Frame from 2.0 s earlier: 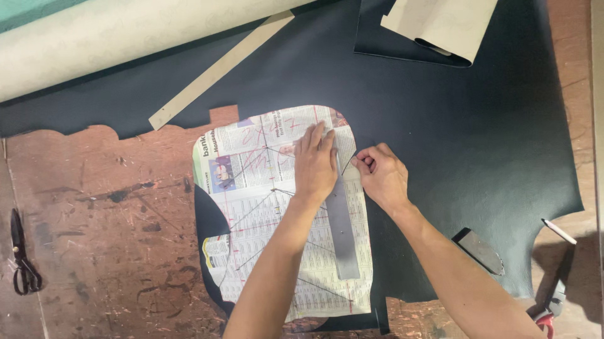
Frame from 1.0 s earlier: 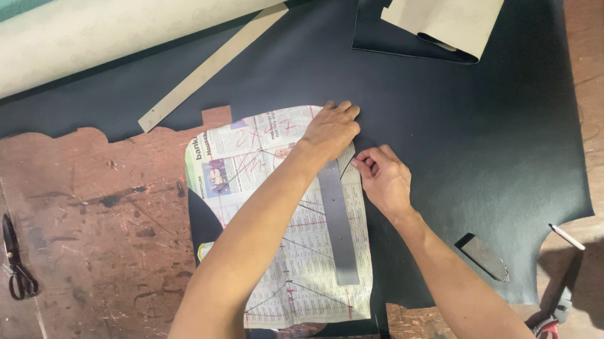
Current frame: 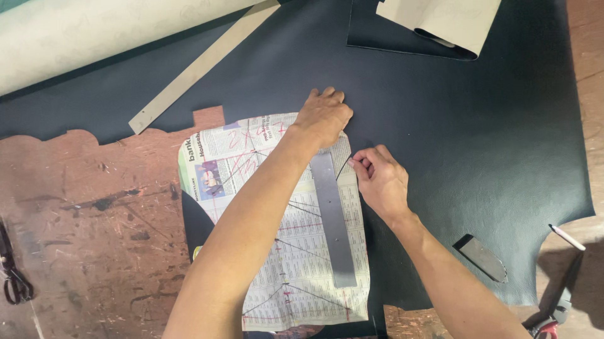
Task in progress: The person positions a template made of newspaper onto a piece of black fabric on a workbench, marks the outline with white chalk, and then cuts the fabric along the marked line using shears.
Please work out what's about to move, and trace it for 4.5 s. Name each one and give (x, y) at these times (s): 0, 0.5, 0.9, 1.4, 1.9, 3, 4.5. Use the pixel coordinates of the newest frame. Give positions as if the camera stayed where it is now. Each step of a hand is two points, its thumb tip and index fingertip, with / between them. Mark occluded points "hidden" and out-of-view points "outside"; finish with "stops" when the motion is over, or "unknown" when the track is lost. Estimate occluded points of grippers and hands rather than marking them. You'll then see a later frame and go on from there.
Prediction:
dark pointed weight block: (480, 258) (480, 258) (480, 258) (480, 258) (480, 258) (480, 258) (341, 145)
left hand: (335, 126)/(341, 126) (340, 137)/(340, 133) (340, 137)/(339, 133) (339, 134)/(340, 132) (342, 135)/(341, 128) (349, 176)/(340, 135) (351, 175)/(323, 113)
right hand: (350, 161)/(355, 159) (350, 162)/(355, 161) (351, 161)/(355, 162) (351, 161)/(356, 162) (350, 161)/(359, 160) (354, 158)/(362, 161) (340, 157)/(350, 139)

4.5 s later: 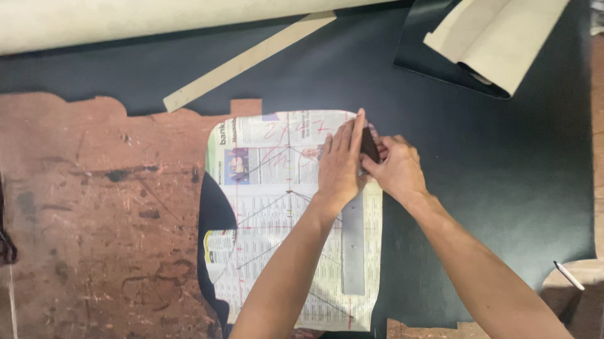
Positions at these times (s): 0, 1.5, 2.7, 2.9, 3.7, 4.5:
white chalk stick: (569, 276) (569, 276) (348, 337) outside outside (362, 103)
left hand: (369, 177)/(359, 112) (358, 275)/(340, 245) outside/(337, 335) outside outside (326, 336)/(332, 325)
right hand: (363, 158)/(374, 143) (378, 324)/(383, 305) outside/(351, 335) outside/(350, 335) outside/(353, 336) (367, 105)/(361, 99)

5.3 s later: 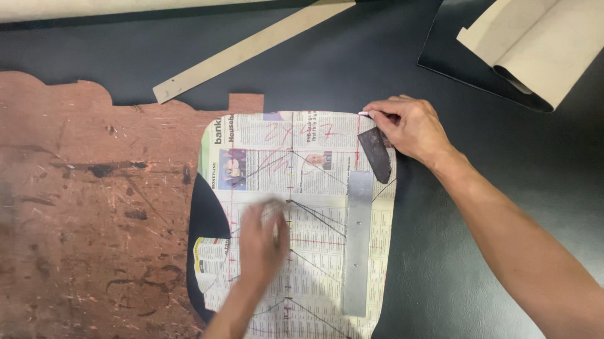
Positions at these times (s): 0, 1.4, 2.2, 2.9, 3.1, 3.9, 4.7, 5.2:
white chalk stick: (366, 114) (499, 334) outside outside outside outside stops
long beige cardboard strip: (255, 47) (288, 311) outside outside outside outside outside outside
left hand: (282, 219)/(288, 208) (264, 307)/(276, 296) outside outside outside outside stops
right hand: (372, 113)/(366, 107) outside outside outside outside outside stops

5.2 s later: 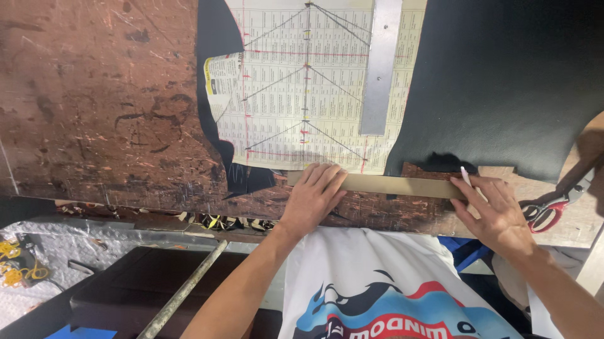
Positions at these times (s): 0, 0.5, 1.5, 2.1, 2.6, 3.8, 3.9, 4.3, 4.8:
white chalk stick: (466, 177) (569, 187) outside stops
long beige cardboard strip: (385, 184) (455, 179) outside stops
red and black handled shears: (564, 199) (564, 199) (564, 199) outside (435, 246) (387, 233) stops
left hand: (343, 194)/(345, 173) (294, 152)/(291, 133) (328, 228)/(327, 223) (381, 152)/(386, 128) (380, 167)/(391, 130) (375, 173)/(388, 135) stops
right hand: (455, 203)/(455, 179) (538, 215)/(541, 196) (561, 172)/(588, 155) (535, 219)/(590, 202) (413, 280)/(417, 258) (366, 265)/(373, 254) stops

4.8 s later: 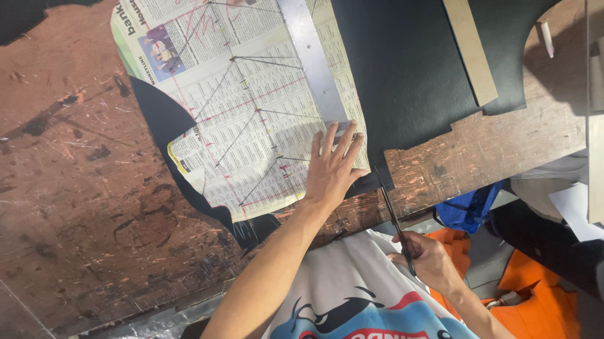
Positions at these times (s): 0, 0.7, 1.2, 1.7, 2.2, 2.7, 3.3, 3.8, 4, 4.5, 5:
red and black handled shears: (396, 226) (395, 223) (387, 217) (382, 215) (375, 212) (372, 206) (382, 195) (385, 185) (386, 181) (386, 164) (385, 144)
left hand: (365, 175)/(360, 136) (367, 176)/(362, 138) (369, 177)/(361, 138) (363, 163)/(365, 139) (360, 164)/(366, 140) (362, 166)/(366, 139) (360, 165)/(364, 140) (359, 162)/(365, 137) (359, 160)/(365, 136) (357, 160)/(364, 133) (346, 161)/(362, 129)
right hand: (390, 257)/(395, 244) (386, 251)/(389, 240) (375, 246)/(379, 237) (365, 242)/(370, 233) (353, 235)/(358, 229) (352, 229)/(356, 223) (364, 225)/(369, 216) (371, 215)/(376, 206) (373, 212)/(376, 203) (375, 198)/(380, 190) (374, 181)/(379, 172)

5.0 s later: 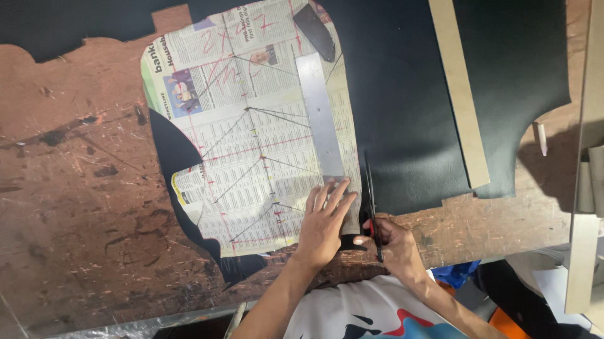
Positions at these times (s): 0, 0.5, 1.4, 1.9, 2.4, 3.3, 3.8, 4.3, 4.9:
red and black handled shears: (373, 209) (372, 193) (368, 159) (365, 138) (363, 121) (361, 90) (357, 70) (362, 53) (372, 42)
left hand: (334, 220)/(352, 195) (336, 218)/(351, 192) (334, 222)/(348, 189) (334, 222)/(350, 188) (333, 221)/(349, 188) (304, 59)/(298, 41) (316, 40)/(297, 6) (317, 43)/(297, 17) (313, 42)/(290, 11)
right hand: (358, 242)/(364, 232) (357, 225)/(363, 215) (353, 191)/(358, 183) (351, 169)/(355, 163) (348, 150)/(352, 146) (351, 123)/(354, 118) (355, 105)/(358, 100) (362, 85)/(368, 82) (390, 73)/(394, 61)

